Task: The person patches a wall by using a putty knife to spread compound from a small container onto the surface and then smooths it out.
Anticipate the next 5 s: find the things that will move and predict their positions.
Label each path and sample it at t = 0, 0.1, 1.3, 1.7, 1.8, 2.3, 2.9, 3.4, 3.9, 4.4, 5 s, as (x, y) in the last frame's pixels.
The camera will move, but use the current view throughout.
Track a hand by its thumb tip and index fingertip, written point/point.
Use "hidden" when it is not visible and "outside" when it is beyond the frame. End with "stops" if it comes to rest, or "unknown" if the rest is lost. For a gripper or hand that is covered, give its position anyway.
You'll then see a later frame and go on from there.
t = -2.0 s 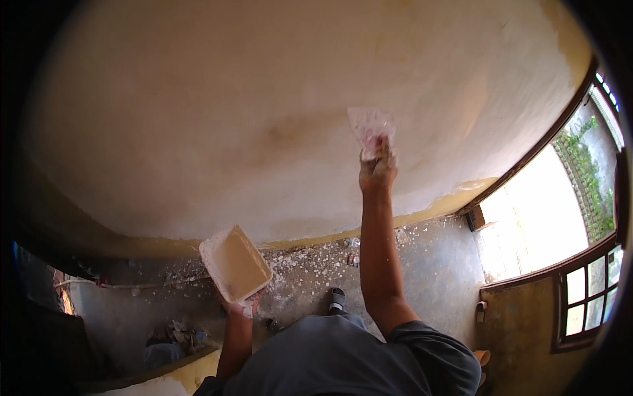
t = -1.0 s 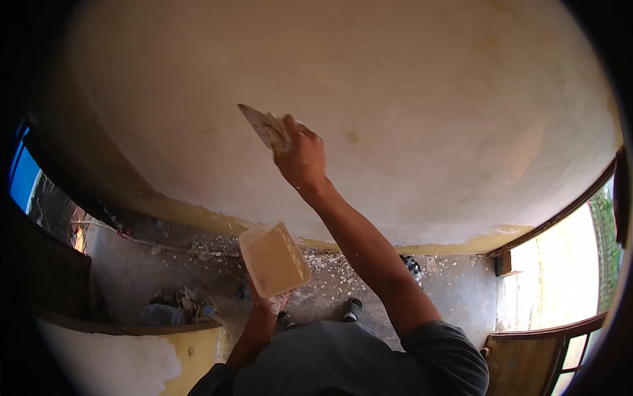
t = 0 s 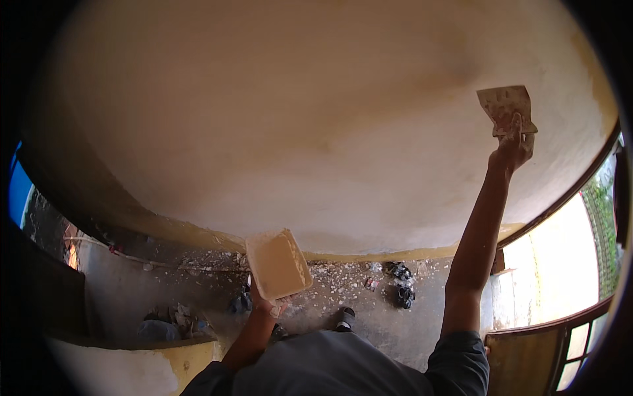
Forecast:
red putty knife: (506, 109) (464, 70) outside outside (519, 43) (503, 25) (484, 71) (361, 217) (344, 201) (333, 102) (290, 136)
rectangular plastic tub of compound: (278, 264) (276, 265) hidden hidden (266, 264) (264, 262) (269, 263) (271, 265) (268, 265) (257, 267) (239, 274)
right hand: (516, 111)/(516, 114) (473, 73)/(475, 77) outside outside (534, 48)/(539, 60) (523, 40)/(517, 30) (486, 96)/(479, 90) (369, 211)/(369, 212) (352, 200)/(354, 197) (337, 111)/(344, 108) (292, 149)/(298, 145)

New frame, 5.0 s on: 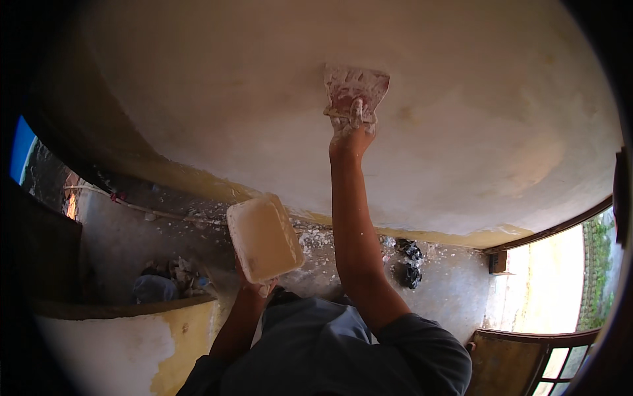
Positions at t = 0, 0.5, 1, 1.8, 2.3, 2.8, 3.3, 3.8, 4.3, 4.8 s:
red putty knife: (355, 91) (351, 100) (383, 109) (384, 130) (454, 181) (318, 208) (306, 225) (362, 218) (382, 217) (430, 187)
rectangular plastic tub of compound: (264, 239) (252, 238) (254, 236) (262, 237) (267, 243) (299, 228) (306, 228) (327, 219) (348, 212) hidden
left hand: (239, 250)/(258, 238) (227, 255)/(246, 240) (233, 250)/(249, 237) (235, 251)/(256, 237) (247, 254)/(265, 235) (278, 220)/(301, 206) (281, 219)/(308, 207) (319, 216)/(342, 209) (333, 203)/(348, 196) unknown
right hand: (357, 106)/(361, 104) (352, 116)/(356, 115) (393, 120)/(407, 117) (383, 135)/(389, 138) (467, 188)/(465, 186) (345, 224)/(334, 208) (336, 235)/(317, 227) (380, 247)/(373, 231) (394, 247)/(389, 232) (434, 215)/(434, 201)

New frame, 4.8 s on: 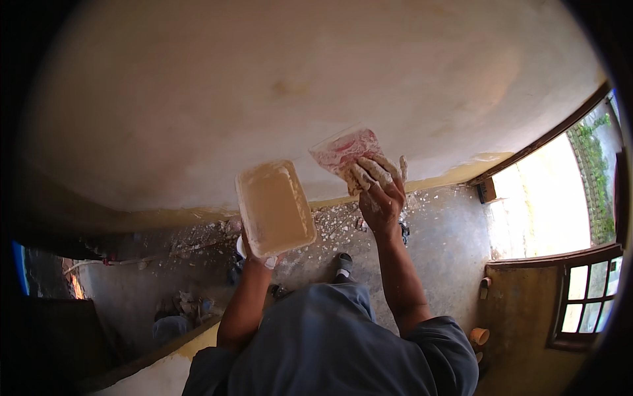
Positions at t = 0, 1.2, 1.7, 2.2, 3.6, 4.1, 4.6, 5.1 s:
red putty knife: (348, 153) (456, 49) (468, 33) (494, 56) (351, 127) (359, 150) (455, 108) (461, 110)
right hand: (365, 182)/(356, 167) (467, 63)/(469, 59) (481, 46)/(481, 37) (494, 73)/(494, 59) (362, 134)/(369, 126) (368, 152)/(374, 147) (463, 118)/(468, 116) (461, 117)/(468, 126)

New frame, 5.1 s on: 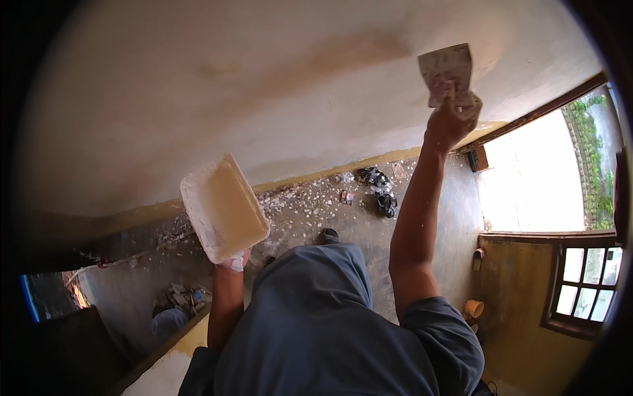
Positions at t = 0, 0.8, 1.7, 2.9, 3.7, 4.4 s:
red putty knife: (447, 73) (315, 72) (372, 38) (492, 31) (336, 29) (394, 49)
rectangular plastic tub of compound: hidden (239, 204) (269, 202) (275, 203) (268, 212) (264, 215)
right hand: (447, 82)/(457, 93) (349, 73)/(352, 62) (413, 39)/(413, 25) (503, 36)/(506, 42) (363, 33)/(371, 41) (412, 48)/(410, 43)

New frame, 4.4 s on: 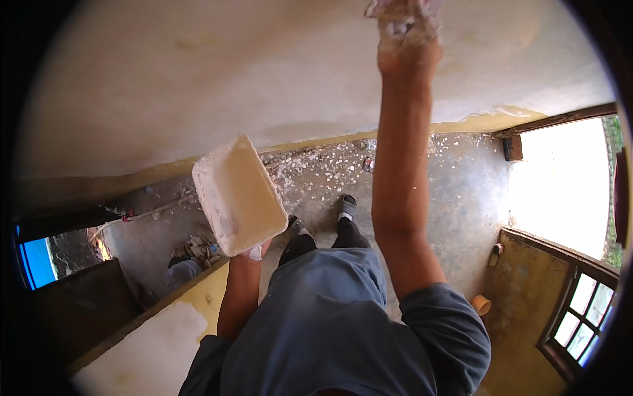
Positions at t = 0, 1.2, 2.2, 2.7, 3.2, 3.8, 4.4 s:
red putty knife: (398, 8) (364, 119) (256, 126) (253, 25) (177, 104) (101, 103) (224, 149)
rectangular plastic tub of compound: (239, 196) (233, 223) (200, 245) (181, 229) hidden hidden hidden
left hand: (237, 192)/(262, 168) (222, 228)/(243, 209) (194, 262)/(205, 236) (169, 242)/(177, 222) unknown
right hand: (420, 6)/(420, 1) (368, 122)/(371, 121) (270, 136)/(269, 129) (265, 41)/(272, 30) (183, 109)/(190, 103) (98, 106)/(108, 88) (229, 159)/(229, 155)

